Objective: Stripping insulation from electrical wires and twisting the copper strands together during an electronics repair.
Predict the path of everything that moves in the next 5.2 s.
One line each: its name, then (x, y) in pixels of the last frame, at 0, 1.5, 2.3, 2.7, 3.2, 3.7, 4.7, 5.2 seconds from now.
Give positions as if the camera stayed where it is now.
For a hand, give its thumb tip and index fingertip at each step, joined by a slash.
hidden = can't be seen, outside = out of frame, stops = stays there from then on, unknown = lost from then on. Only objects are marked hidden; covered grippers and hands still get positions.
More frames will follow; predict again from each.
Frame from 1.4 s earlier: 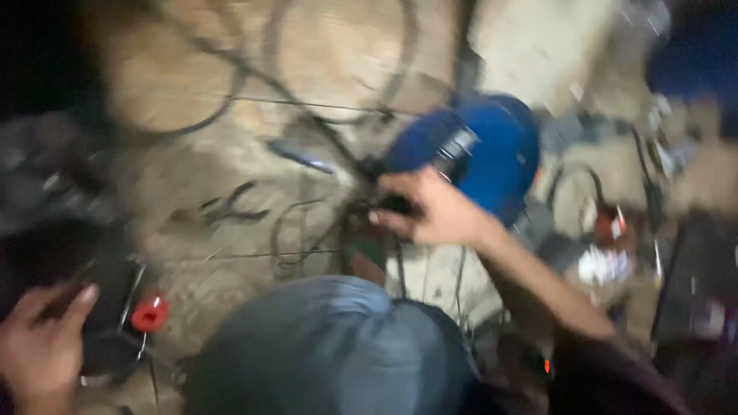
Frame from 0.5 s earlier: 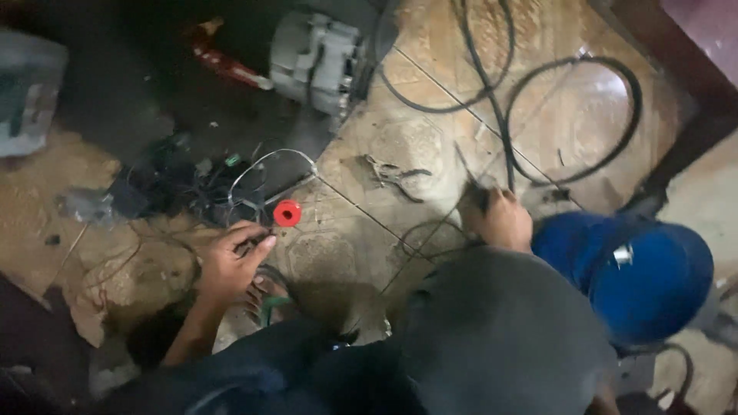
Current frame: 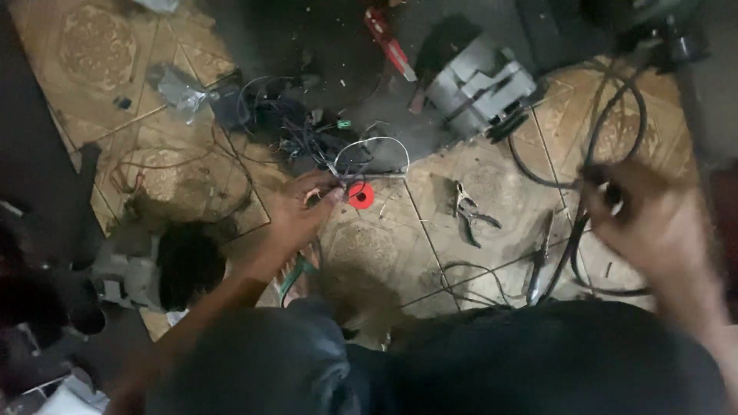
thin black wire: (326, 190) (584, 277) (632, 319) (635, 317) (641, 312) (633, 308) (639, 311) (640, 310)
red utility knife: (390, 44) hidden outside outside outside (736, 411) outside outside
left hand: (336, 195)/(339, 184) (582, 291)/(583, 282) (622, 327)/(636, 324) (625, 325)/(631, 319) (627, 317)/(640, 311) (623, 315)/(632, 303) (632, 322)/(624, 311) (625, 325)/(627, 317)
right hand: (598, 185)/(599, 166) outside outside/(714, 414) (684, 402)/outside (688, 414)/(734, 399) (637, 407)/(684, 384) outside/(734, 395) outside/(693, 390)

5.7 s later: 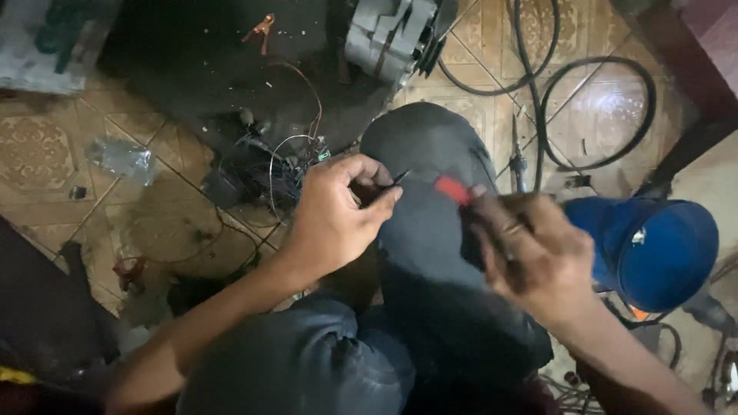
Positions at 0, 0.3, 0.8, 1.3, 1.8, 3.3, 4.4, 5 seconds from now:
thin black wire: (394, 182) (395, 185) (397, 185) (395, 182) (396, 183) (382, 176) (376, 168) (304, 166)
red utility knife: (457, 193) (479, 180) (450, 204) (461, 183) (463, 189) (452, 197) (428, 183) (350, 133)
left hand: (393, 196)/(384, 190) (395, 200)/(384, 192) (395, 199)/(383, 190) (394, 195)/(383, 192) (393, 197)/(385, 190) (382, 188)/(378, 183) (376, 183)/(379, 182) (298, 173)/(307, 166)
right hand: (481, 224)/(480, 189) (501, 223)/(500, 174) (482, 239)/(472, 201) (496, 221)/(483, 178) (487, 228)/(486, 186) (476, 232)/(475, 192) (466, 215)/(454, 177) (348, 154)/(343, 151)

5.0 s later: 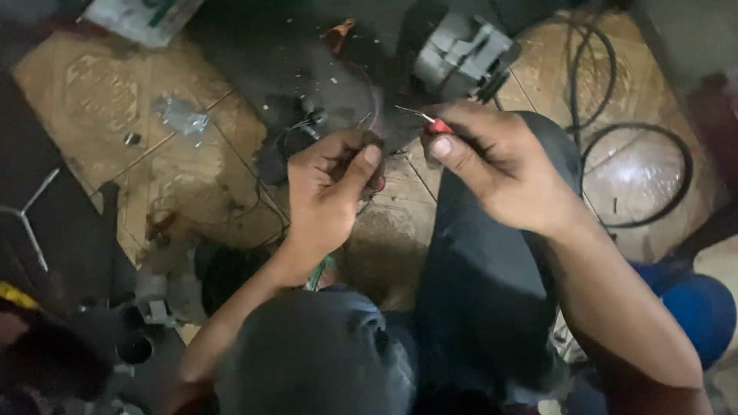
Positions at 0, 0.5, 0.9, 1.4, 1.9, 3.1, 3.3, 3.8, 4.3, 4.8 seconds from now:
thin black wire: (381, 150) (368, 148) (373, 154) (376, 157) (369, 156) (371, 157) (364, 157) (371, 159) (359, 164) (371, 164)
red utility knife: (439, 128) (416, 144) (413, 162) (458, 171) hidden hidden (473, 186) (472, 177) (471, 167) hidden
left hand: (375, 155)/(382, 151) (365, 161)/(371, 156) (369, 165)/(373, 159) (372, 165)/(374, 164) (356, 167)/(366, 165) (364, 168)/(364, 168) (361, 171)/(361, 169) (364, 174)/(359, 170) stops
right hand: (432, 147)/(426, 144) (408, 150)/(383, 134) (397, 166)/(382, 147) (420, 132)/(409, 100) (397, 175)/(399, 163) (394, 174)/(392, 159) (435, 104)/(433, 117) (394, 178)/(384, 155) (431, 119)/(426, 112) (391, 179)/(376, 155)

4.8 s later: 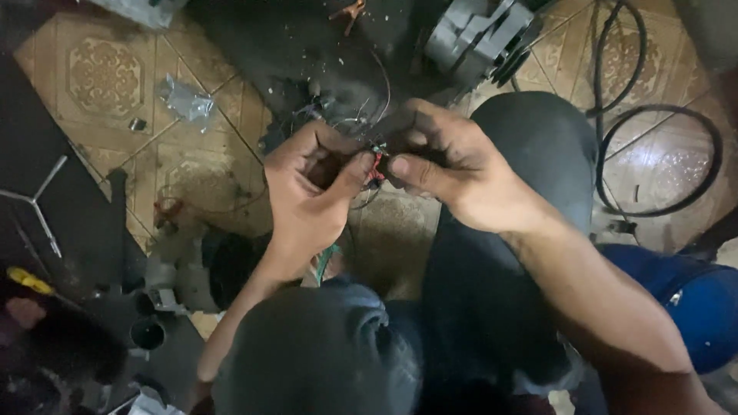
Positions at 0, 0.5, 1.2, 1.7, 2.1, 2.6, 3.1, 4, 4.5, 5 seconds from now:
thin black wire: (374, 150) (372, 147) (379, 152) (390, 215) (445, 222) (470, 169) (487, 169) stops
metal alligator clamp: hidden hidden hidden (495, 147) (492, 152) (490, 157) (520, 147) (525, 163) stops
left hand: (368, 163)/(356, 159) (367, 162)/(355, 153) (374, 167)/(360, 159) (398, 224)/(397, 215) (445, 229)/(441, 223) (473, 179)/(470, 172) (483, 179)/(482, 176) (490, 173)/(488, 171) (494, 173)/(491, 169) (491, 176)/(496, 169)
right hand: (394, 167)/(380, 140) (410, 162)/(386, 128) (416, 161)/(408, 127) unknown

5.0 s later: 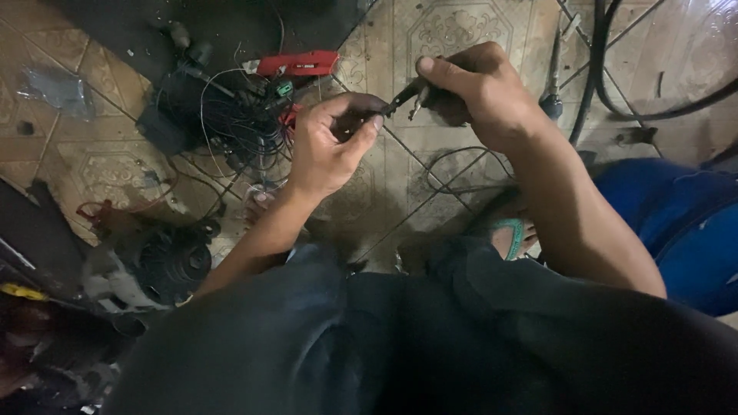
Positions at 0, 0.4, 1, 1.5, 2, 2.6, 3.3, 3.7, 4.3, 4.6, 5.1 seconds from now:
thin black wire: (376, 112) (356, 98) (353, 95) (356, 97) (360, 104) stops
metal alligator clamp: (414, 93) (385, 66) (385, 57) (388, 60) (399, 79) (409, 85) stops
dark-handled pliers: (439, 108) (439, 108) (428, 114) (417, 119) (395, 107) stops
left hand: (378, 123)/(385, 111) (359, 112)/(359, 103) (355, 109)/(355, 102) (357, 104)/(358, 107) (362, 119)/(365, 110) (368, 124)/(371, 118) (367, 122)/(370, 114) (368, 122)/(373, 113) (368, 121)/(371, 113) (369, 118)/(372, 112) (374, 113)/(373, 111)
right hand: (430, 64)/(428, 89) (442, 89)/(448, 65) (438, 123)/(446, 93) (414, 143)/(405, 112) (423, 143)/(389, 101) (424, 123)/(397, 100) (423, 141)/(393, 101) (423, 137)/(393, 100) (428, 146)/(391, 98) (427, 135)/(404, 106) (426, 131)/(410, 118)

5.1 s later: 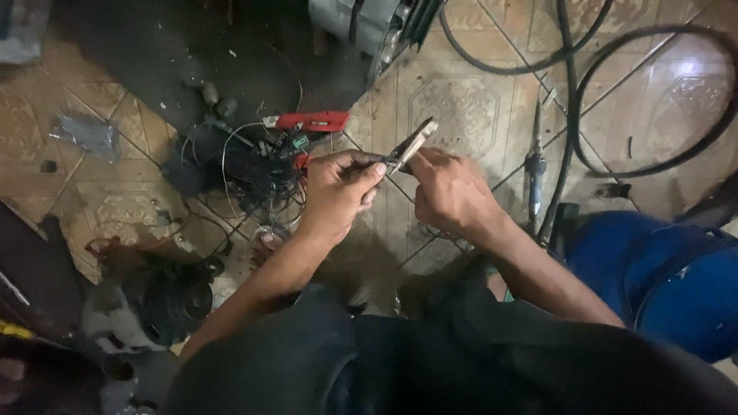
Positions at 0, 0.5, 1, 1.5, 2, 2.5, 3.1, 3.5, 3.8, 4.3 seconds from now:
metal alligator clamp: (414, 142) (411, 141) (421, 132) (421, 130) (412, 126) (406, 123) (420, 133) (412, 125) (412, 128) (416, 134)
dark-handled pliers: (405, 166) (405, 168) (400, 173) (400, 172) (398, 164) (401, 165) (415, 168) (431, 167) (435, 162) (413, 157)
right hand: (428, 184)/(415, 173) (429, 187)/(415, 179) (413, 209)/(399, 174) (417, 197)/(407, 184) (425, 192)/(411, 173) (422, 194)/(407, 176) (431, 188)/(419, 176) (443, 195)/(432, 178) (448, 188)/(436, 168) (441, 194)/(409, 150)

